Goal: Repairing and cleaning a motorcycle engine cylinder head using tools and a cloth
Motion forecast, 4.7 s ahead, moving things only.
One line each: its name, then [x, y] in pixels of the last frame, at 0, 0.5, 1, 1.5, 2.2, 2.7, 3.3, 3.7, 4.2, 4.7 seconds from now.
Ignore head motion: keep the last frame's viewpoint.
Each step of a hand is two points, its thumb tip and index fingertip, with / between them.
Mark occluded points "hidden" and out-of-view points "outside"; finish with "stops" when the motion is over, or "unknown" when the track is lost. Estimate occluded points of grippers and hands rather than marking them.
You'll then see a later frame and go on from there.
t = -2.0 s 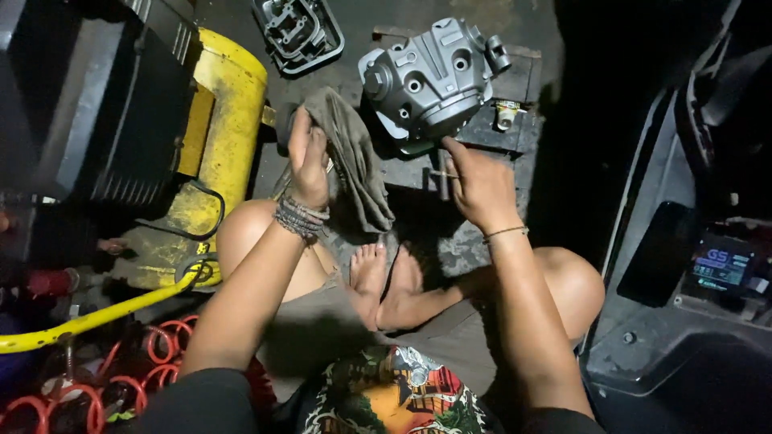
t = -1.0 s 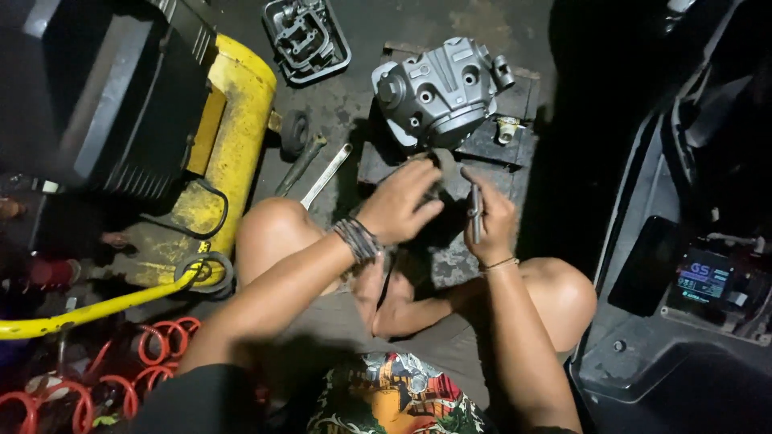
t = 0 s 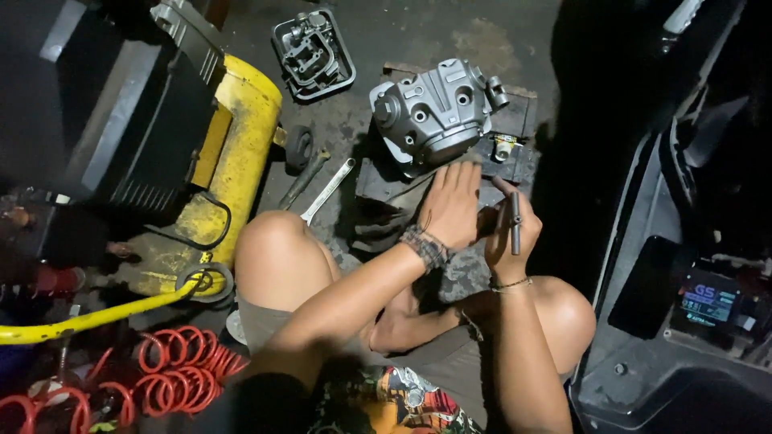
grey-brown cloth rag: [408, 203] [397, 195] [409, 188] [414, 194] [425, 186] [440, 189] [469, 186] [445, 199] [455, 195] [454, 197]
metal T-handle wrench: [514, 223] [511, 219] [517, 213] [514, 210] [510, 212] [512, 211] [528, 211] [555, 220] [556, 213] [545, 215]
left hand: [476, 204]/[479, 162] [454, 223]/[434, 176] [468, 218]/[449, 169] [478, 219]/[469, 166] [456, 237]/[440, 185] [448, 244]/[441, 190] [483, 206]/[490, 160] [445, 208]/[452, 170] [458, 201]/[463, 158] [456, 190]/[464, 151]
right hand: [514, 200]/[497, 177] [510, 196]/[491, 176] [515, 195]/[494, 177] [510, 193]/[491, 181] [513, 194]/[488, 180] [515, 193]/[491, 177] [528, 190]/[503, 176] [574, 195]/[543, 175] [567, 192]/[534, 178] [554, 193]/[522, 181]

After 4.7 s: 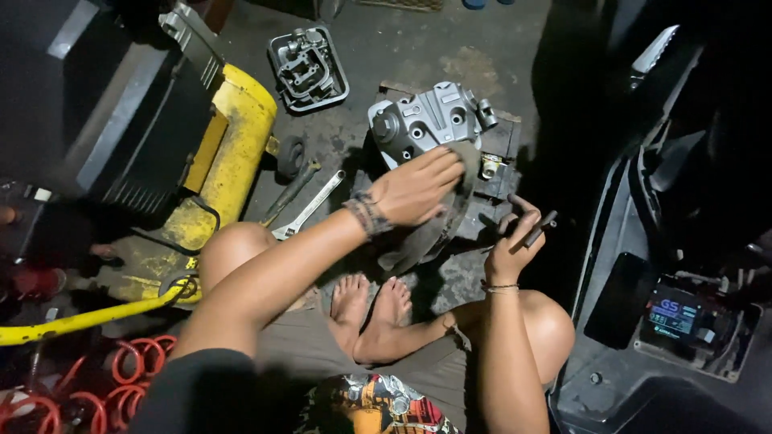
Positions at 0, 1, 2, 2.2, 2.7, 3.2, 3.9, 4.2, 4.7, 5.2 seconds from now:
grey-brown cloth rag: [446, 211] [450, 219] [448, 221] [436, 219] [441, 212] [423, 223] [401, 202] [412, 200] [453, 222] [435, 228]
metal T-handle wrench: [531, 231] [522, 225] [514, 223] [514, 224] [512, 223] [517, 223] [511, 223] [513, 224] [482, 209] [491, 207]
silver engine cylinder head: [428, 124] [428, 124] [428, 124] [428, 124] [428, 124] [428, 124] [428, 124] [428, 124] [428, 124] [445, 128]
left hand: [448, 205]/[457, 168] [453, 233]/[449, 189] [446, 235]/[448, 188] [425, 248]/[420, 201] [449, 244]/[441, 191] [411, 249]/[411, 204] [421, 201]/[389, 168] [438, 242]/[415, 204] [465, 253]/[453, 214] [470, 162]/[441, 88]
right hand: [539, 211]/[510, 199] [528, 207]/[500, 197] [520, 205]/[493, 198] [521, 206]/[492, 198] [518, 204]/[491, 198] [520, 205]/[492, 197] [515, 204]/[487, 197] [516, 207]/[489, 198] [470, 207]/[471, 219] [482, 212]/[476, 212]

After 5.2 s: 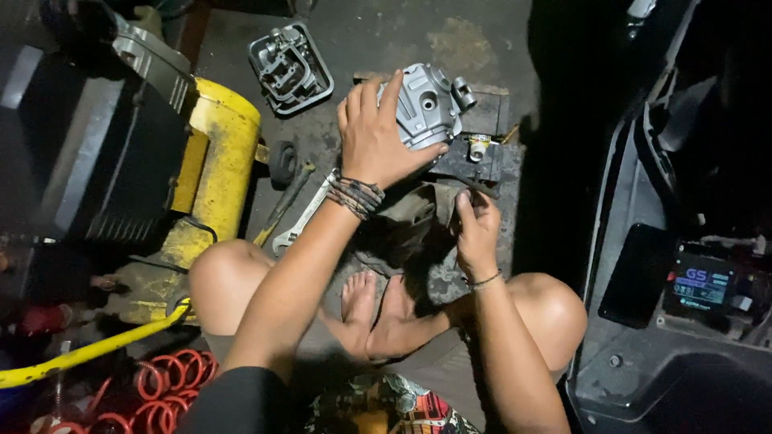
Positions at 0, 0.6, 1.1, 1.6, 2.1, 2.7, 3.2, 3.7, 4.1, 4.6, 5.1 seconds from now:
grey-brown cloth rag: [416, 221] [428, 221] [426, 204] [430, 186] [433, 187] [439, 217] [437, 226] [426, 231] [426, 234] [423, 247] [459, 199]
metal T-handle wrench: [473, 193] [472, 206] [470, 175] [454, 183] [457, 185] [490, 214] [505, 199] [513, 263] [429, 277] [434, 275] [463, 230]
left hand: [443, 147]/[398, 71] [406, 158]/[406, 74] [411, 164]/[404, 82] [415, 160]/[407, 75] [412, 163]/[406, 81] [433, 214]/[433, 205] [432, 216]/[438, 208] [428, 202]/[431, 196] [435, 204]/[439, 199] [440, 226]/[445, 224] [452, 215]/[469, 195]
right hand: [464, 199]/[458, 199] [473, 199]/[469, 204] [455, 178]/[452, 170] [438, 186]/[434, 181] [442, 189]/[439, 190] [480, 215]/[476, 211] [500, 199]/[489, 203] [496, 249]/[479, 262] [425, 275]/[421, 257] [442, 273]/[446, 259] [463, 226]/[472, 207]

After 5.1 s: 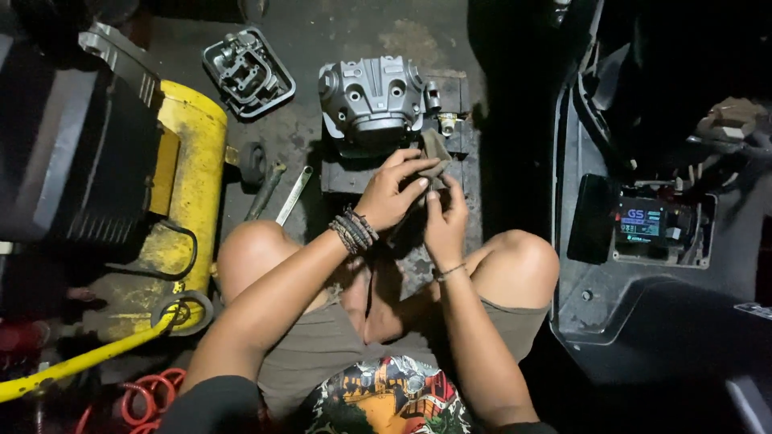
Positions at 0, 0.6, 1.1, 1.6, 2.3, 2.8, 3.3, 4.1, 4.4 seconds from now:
grey-brown cloth rag: [428, 169] [413, 142] [412, 136] [415, 129] [414, 126] [408, 145] [407, 153] [405, 147] [407, 145]
metal T-handle wrench: [434, 199] [424, 167] [421, 156] [426, 134] [428, 131] [428, 150] [427, 158] [425, 142] [424, 141]
silver engine cylinder head: [374, 104] [374, 104] [365, 114] stops
left hand: [425, 181]/[437, 161] [397, 83]/[395, 65] [407, 87]/[387, 82] [406, 83]/[388, 80] [402, 81]/[387, 68] [405, 81]/[386, 81] [404, 81]/[385, 81] [401, 86]/[386, 77] [399, 88]/[393, 62]
right hand: [434, 195]/[439, 177] [418, 177]/[420, 154] [417, 168]/[417, 145] [421, 156]/[418, 136] [426, 151]/[416, 124] [433, 173]/[422, 147] [429, 169]/[421, 141] [429, 159]/[418, 126] [426, 163]/[418, 132]

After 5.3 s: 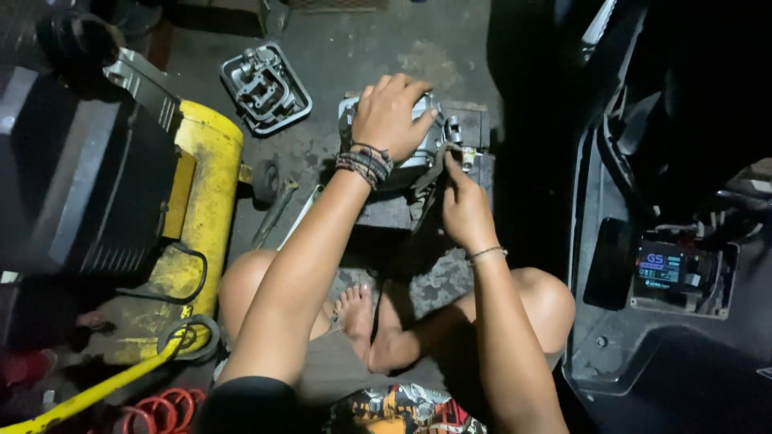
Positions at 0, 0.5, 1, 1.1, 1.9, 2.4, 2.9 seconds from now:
grey-brown cloth rag: [432, 178] [432, 178] [433, 187] [433, 189] [437, 184] [435, 168] [437, 161]
left hand: [430, 112]/[427, 85] [430, 110]/[426, 89] [441, 144]/[441, 131] [439, 136]/[440, 122] [431, 167]/[430, 152] [426, 157]/[424, 118] [427, 157]/[425, 117]
right hand: [454, 191]/[447, 158] [456, 196]/[447, 160] [457, 203]/[448, 168] [462, 212]/[452, 176] [455, 200]/[448, 165] [448, 187]/[443, 157] [450, 189]/[444, 157]

